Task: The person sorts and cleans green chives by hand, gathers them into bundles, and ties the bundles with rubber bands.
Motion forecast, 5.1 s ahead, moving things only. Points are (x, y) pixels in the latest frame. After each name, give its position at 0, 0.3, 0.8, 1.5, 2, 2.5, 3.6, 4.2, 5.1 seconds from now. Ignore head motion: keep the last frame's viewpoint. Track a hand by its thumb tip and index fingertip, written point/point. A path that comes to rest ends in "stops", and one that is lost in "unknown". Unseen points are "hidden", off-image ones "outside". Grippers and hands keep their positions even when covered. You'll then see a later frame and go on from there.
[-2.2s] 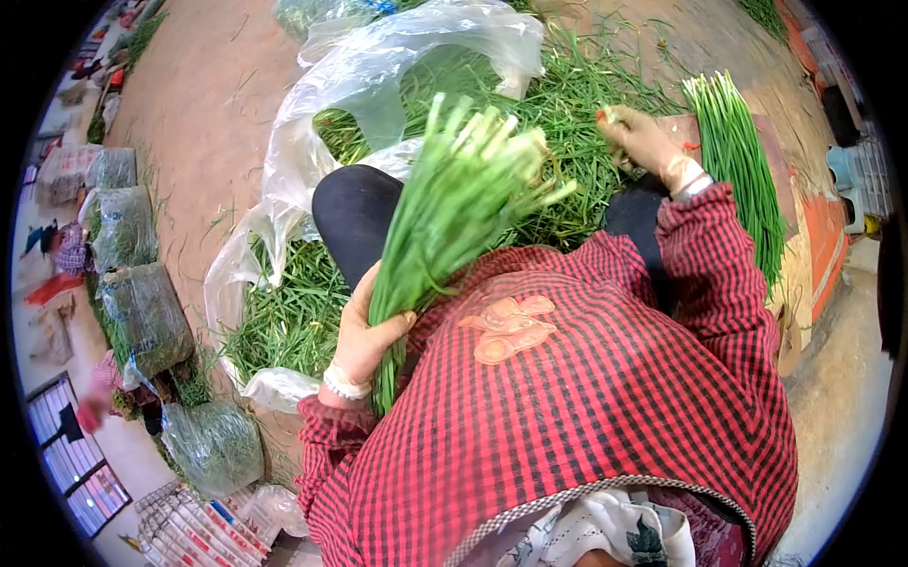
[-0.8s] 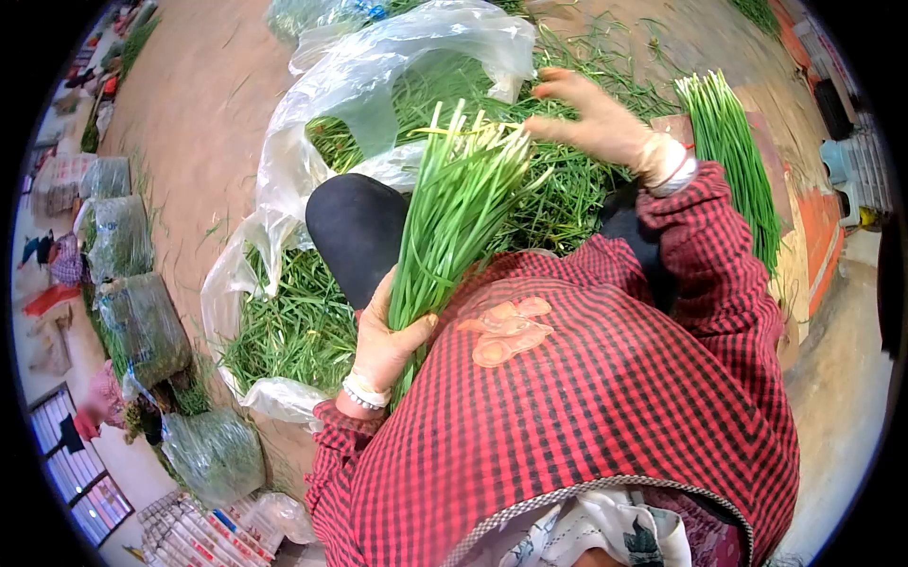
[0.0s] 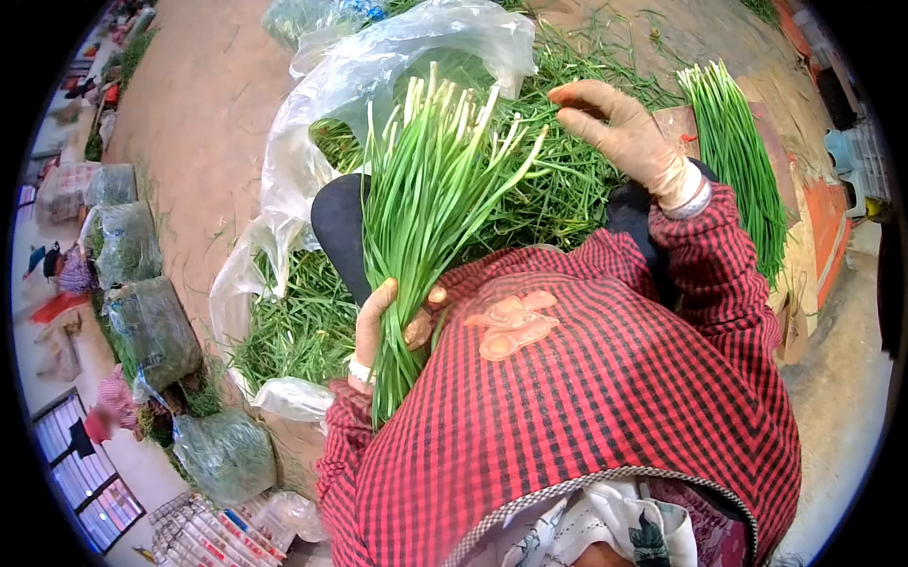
handful of green chives: (426, 206) (439, 204) (462, 217) (469, 213) (469, 210) (419, 207) (438, 194) (545, 56) (547, 142)
left hand: (385, 276)/(429, 274) (393, 277)/(444, 286) (417, 283)/(456, 286) (416, 279)/(456, 282) (404, 281)/(446, 283) (376, 280)/(416, 276) (391, 281)/(427, 275) (562, 176)/(495, 80) (498, 71)/(498, 39)
right hand: (567, 119)/(561, 95) (516, 111)/(509, 97) (513, 171)/(495, 146) (572, 92)/(562, 61) (601, 84)/(608, 79) (535, 175)/(519, 153) (622, 138)/(609, 105) (520, 59)/(504, 49) (449, 67)/(442, 32)

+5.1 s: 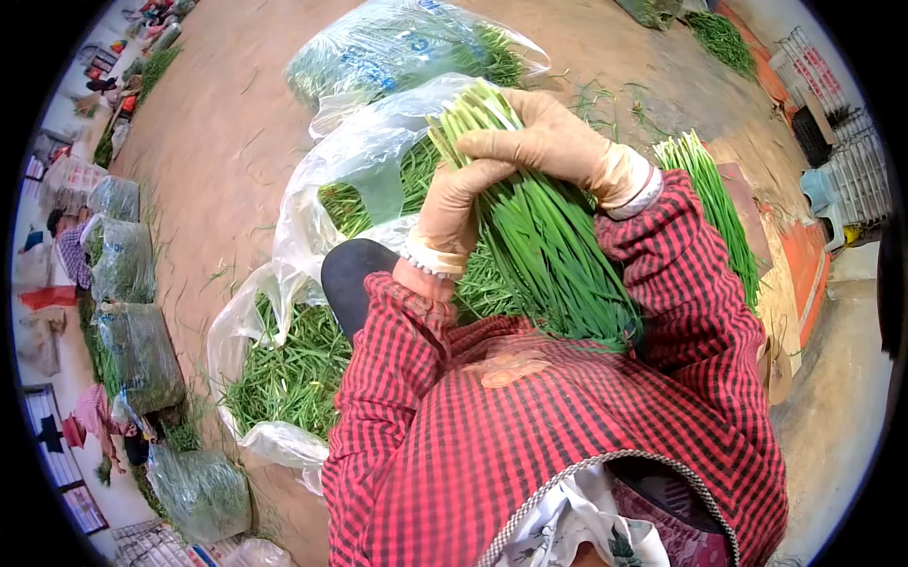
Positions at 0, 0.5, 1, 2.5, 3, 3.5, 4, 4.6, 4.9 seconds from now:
handful of green chives: (539, 220) (541, 217) (534, 197) (677, 135) (586, 216) (545, 218) (550, 228) (596, 109) (770, 140)
small bunch of green chives: hidden hidden hidden (319, 168) (415, 211) stops
left hand: (505, 162)/(505, 133) (501, 150)/(503, 127) (474, 122)/(469, 99) (410, 141)/(428, 108) (520, 186)/(505, 146) (571, 194)/(581, 177) (584, 220)/(583, 193) (590, 38)/(590, 24) (673, 146)/(666, 135)
right hand: (469, 157)/(462, 124) (491, 123)/(476, 104) (476, 97)/(463, 87) (784, 105)/(766, 88) (624, 134)/(605, 134) (611, 124)/(593, 105) (628, 84)/(621, 66) (584, 153)/(632, 51) (763, 156)/(764, 115)

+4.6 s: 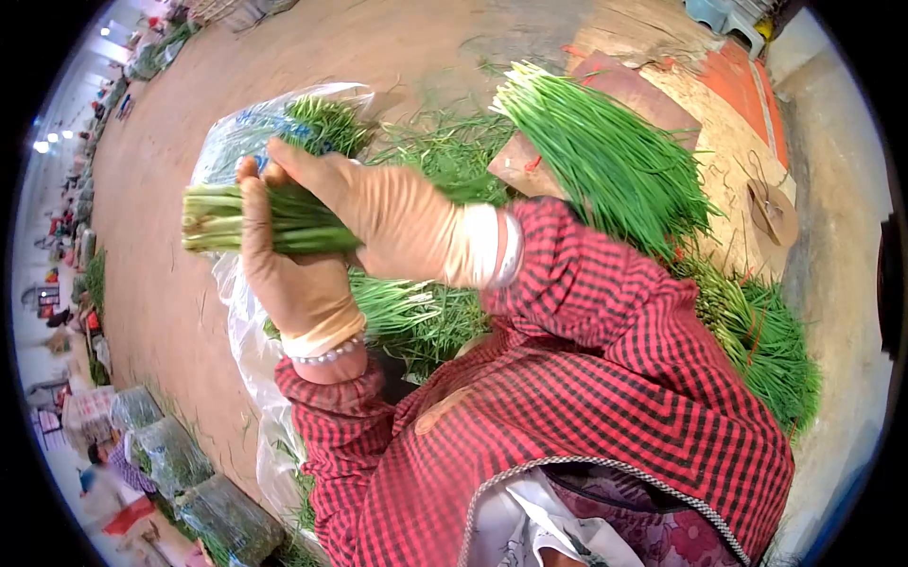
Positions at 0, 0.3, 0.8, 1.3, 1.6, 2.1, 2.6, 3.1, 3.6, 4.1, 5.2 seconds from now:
handful of green chives: (305, 220) (555, 27) hidden hidden hidden hidden hidden hidden hidden hidden hidden
large bundle of green chives: (603, 153) (603, 153) (579, 132) (585, 141) (580, 144) (567, 144) (562, 145) (560, 139) (556, 147) (556, 164) (533, 177)
red tie band: (532, 166) (532, 166) (532, 166) (532, 166) (532, 166) (577, 81) (585, 76) (528, 162) (538, 163) (523, 164) (524, 155)
left hand: (242, 195)/(250, 163) (448, 135)/(448, 122) (562, 139)/(543, 119) (571, 141)/(550, 122) (562, 144)/(541, 122) (536, 176)/(525, 169) (516, 182)/(511, 178) (530, 176)/(528, 159) (530, 172)/(531, 175) (523, 173)/(523, 175) (522, 167)/(519, 178)
right hand: (344, 240)/(292, 144) (558, 50)/(530, 8) (565, 59)/(555, 83) (555, 75)/(566, 80) (562, 80)/(567, 83) (575, 97)/(585, 98) (580, 96)/(581, 97) (572, 90)/(572, 87) (572, 102)/(570, 105) (527, 151)/(524, 143) (530, 160)/(523, 148)

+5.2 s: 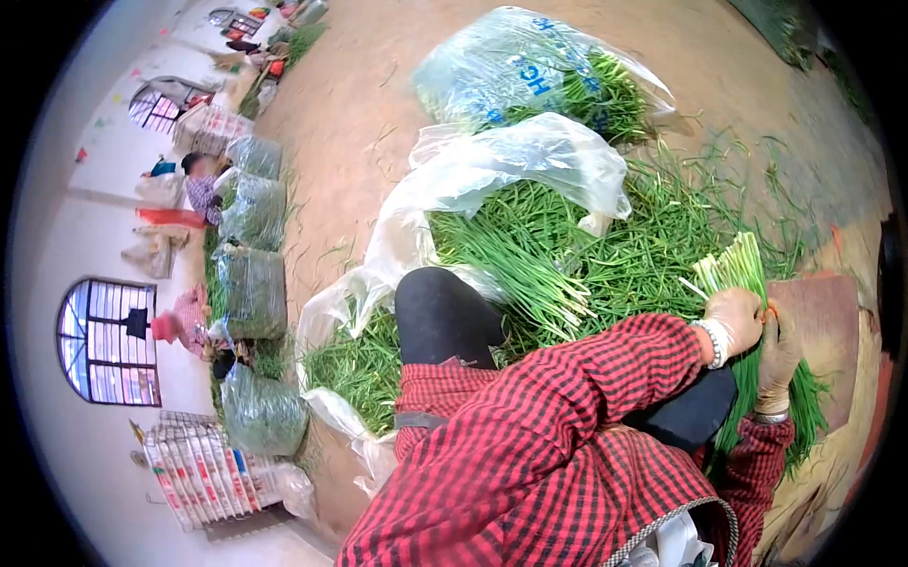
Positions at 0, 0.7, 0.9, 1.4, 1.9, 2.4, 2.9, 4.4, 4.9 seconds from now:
large bundle of green chives: (759, 340) (798, 351) (798, 354) (804, 366) (794, 362) (794, 357) (791, 354) (849, 323) (836, 339)
red tie band: (769, 313) (779, 323) (784, 328) (774, 334) (761, 335) (760, 334) (759, 334) (808, 309) (771, 320)
left hand: (760, 320)/(749, 322) (762, 291)/(763, 281) (754, 288)/(759, 277) (733, 352)/(771, 302) (736, 352)/(763, 304) (734, 353)/(764, 302) (738, 351)/(759, 306) (809, 360)/(830, 289) (761, 355)/(782, 326)
right hand: (767, 317)/(771, 300) (800, 323)/(793, 316) (798, 328)/(789, 323) (789, 308)/(789, 305) (817, 357)/(812, 358) (810, 354)/(808, 354) (805, 352)/(803, 355) (761, 369)/(792, 337) (740, 363)/(757, 343)

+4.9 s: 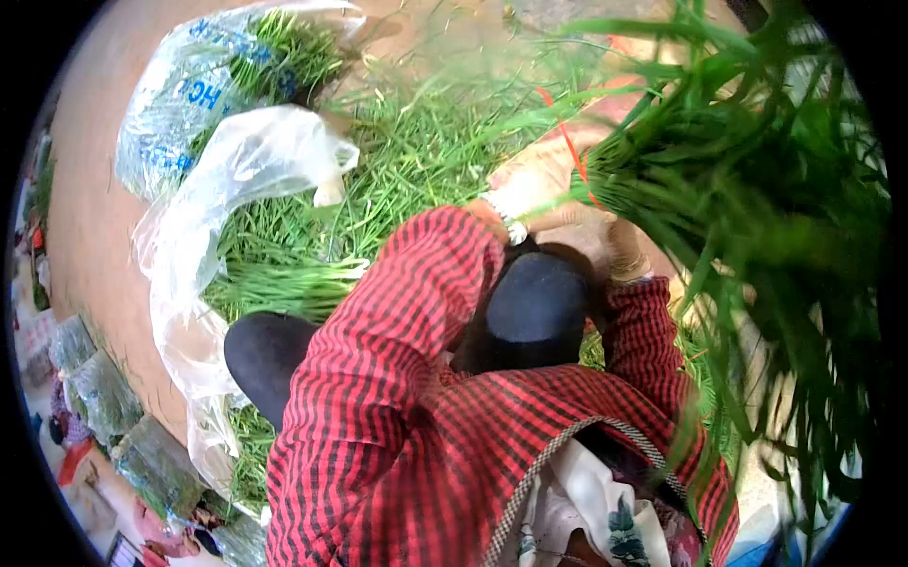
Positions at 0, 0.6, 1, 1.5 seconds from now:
large bundle of green chives: (688, 163) (639, 167) (637, 182) (638, 182)
red tie band: (582, 173) (577, 181) (585, 224) (568, 197)
left hand: (590, 219)/(600, 173) (557, 218)/(543, 157) (575, 243)/(575, 138) (584, 236)/(583, 152)
right hand: (569, 245)/(577, 214) (590, 189)/(572, 198) (611, 243)/(598, 264) (720, 201)/(714, 189)

